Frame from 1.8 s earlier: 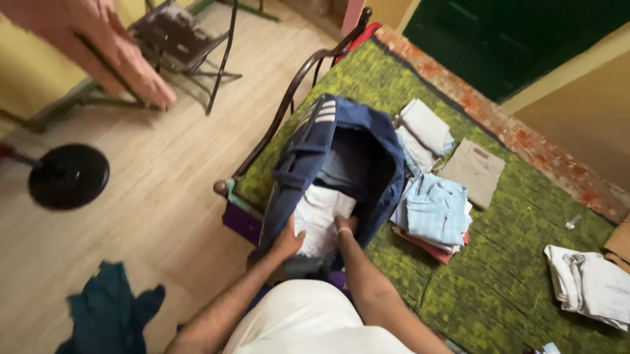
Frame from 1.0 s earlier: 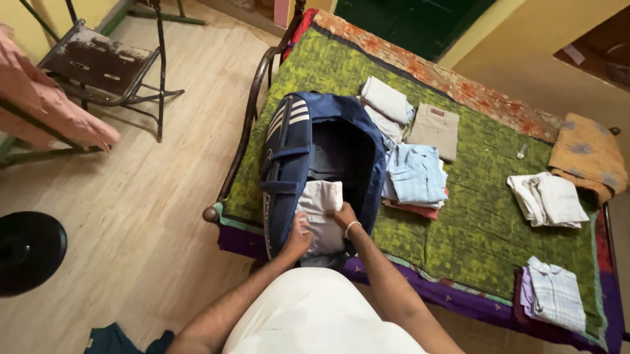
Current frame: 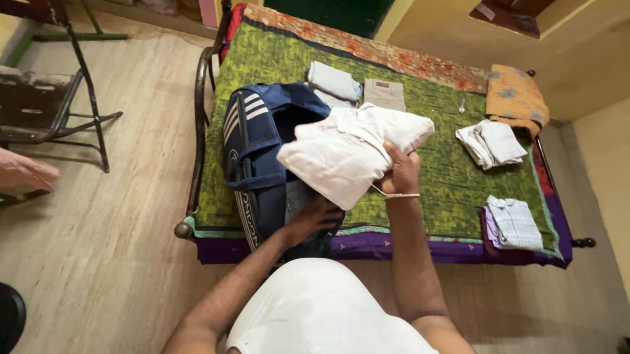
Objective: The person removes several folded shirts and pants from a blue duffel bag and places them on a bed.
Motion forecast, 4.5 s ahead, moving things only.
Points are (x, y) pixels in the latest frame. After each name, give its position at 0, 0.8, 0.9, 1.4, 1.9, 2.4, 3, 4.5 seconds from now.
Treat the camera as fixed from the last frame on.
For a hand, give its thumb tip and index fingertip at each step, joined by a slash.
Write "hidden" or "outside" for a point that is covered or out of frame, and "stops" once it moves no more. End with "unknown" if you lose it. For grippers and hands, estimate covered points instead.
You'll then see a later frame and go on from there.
folded white collared shirts: (352, 149) (377, 187) (389, 190) (414, 208) (400, 159) (382, 133) stops
folded grey trousers: hidden hidden hidden (297, 206) (297, 206) (297, 206) (297, 206) (280, 201)
left hand: (329, 205)/(333, 195) (319, 155)/(346, 161) (331, 157)/(355, 164) (379, 172)/(400, 182) (390, 155)/(380, 142) (376, 154)/(377, 153) (258, 188)/(248, 191) (247, 183)/(246, 182)
right hand: (386, 143)/(389, 132) (457, 224)/(440, 199) (481, 226)/(452, 198) (450, 203)/(447, 196) (440, 152)/(441, 143) (434, 162)/(435, 155) (314, 208)/(308, 206) (291, 198)/(293, 182)

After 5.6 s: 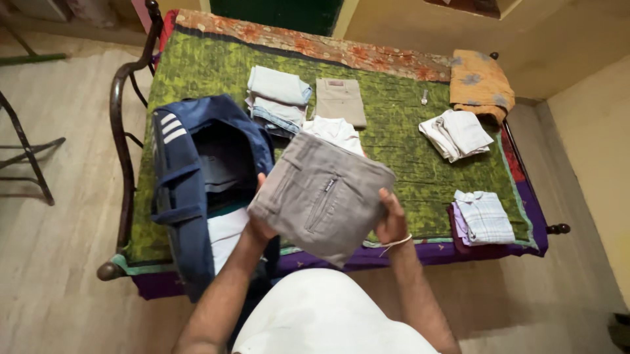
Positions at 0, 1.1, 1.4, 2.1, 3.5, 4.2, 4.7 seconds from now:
folded grey trousers: (323, 197) (357, 157) (350, 92) (336, 100) stops
left hand: (261, 177)/(300, 174) (369, 136)/(358, 113) (351, 89)/(330, 72) (288, 174)/(298, 172) (168, 226)/(171, 223) stops
right hand: (383, 189)/(371, 178) (410, 148)/(409, 146) (402, 103)/(410, 100) (367, 159)/(363, 155) (238, 239)/(248, 232) (230, 232)/(236, 212) (238, 235)/(244, 204)

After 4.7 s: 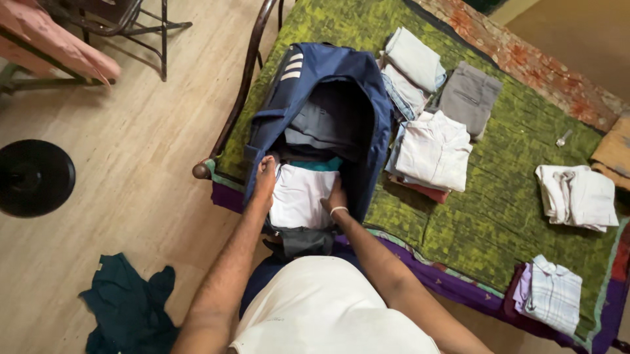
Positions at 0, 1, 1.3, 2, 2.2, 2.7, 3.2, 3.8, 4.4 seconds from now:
folded white and teal T-shirts: (303, 195) (303, 195) (300, 194) (349, 132) (359, 128) (411, 182) (442, 198) (445, 152) (445, 152)
left hand: (270, 159)/(273, 158) (272, 161)/(276, 158) (271, 160)/(275, 155) (280, 158)/(287, 154) (338, 184)/(334, 158) (401, 168)/(414, 165) (450, 160)/(464, 169) (443, 151)/(439, 156) (338, 158)/(338, 171)
right hand: (321, 198)/(340, 172) (310, 198)/(323, 181) (317, 197)/(321, 179) (367, 156)/(375, 131) (390, 161)/(395, 136) (496, 233)/(479, 209) (511, 228)/(502, 217) (486, 213)/(490, 217) (442, 185)/(431, 175)

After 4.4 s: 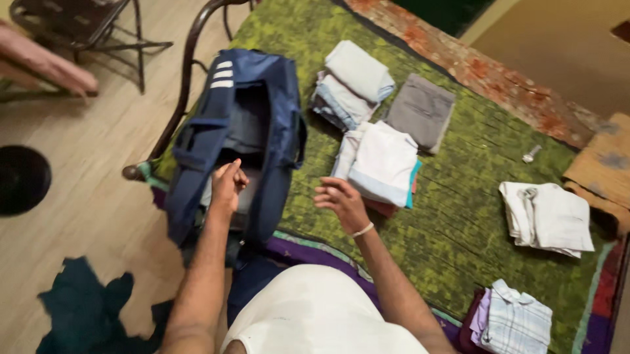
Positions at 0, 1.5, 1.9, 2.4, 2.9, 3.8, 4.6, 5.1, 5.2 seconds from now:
folded cream trousers: hidden (223, 179) (221, 177) (223, 176) (224, 184) (205, 199) (259, 174) (324, 188) (333, 189)
left hand: (238, 161)/(239, 175) (179, 175)/(175, 162) (179, 174)/(176, 163) (179, 171)/(177, 162) (185, 175)/(181, 164) (184, 173)/(188, 166) (215, 159)/(258, 165) (284, 169)/(321, 173) (291, 164)/(327, 168)
right hand: (332, 190)/(325, 181) (231, 188)/(245, 190) (231, 182)/(249, 182) (248, 184)/(254, 182) (236, 184)/(242, 188) (210, 206)/(223, 189) (287, 200)/(298, 176) (363, 218)/(363, 193) (367, 219)/(370, 192)

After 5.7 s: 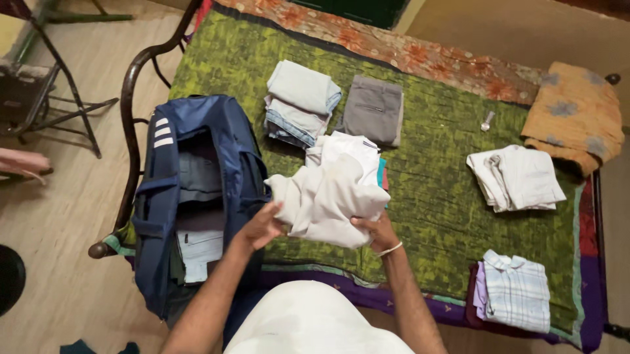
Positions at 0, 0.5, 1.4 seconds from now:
folded cream trousers: (330, 202) (334, 191) (303, 84)
left hand: (282, 202)/(296, 196) (280, 185)/(303, 172) (264, 60)/(278, 66)
right hand: (352, 223)/(356, 197) (376, 206)/(369, 192) (329, 93)/(330, 95)

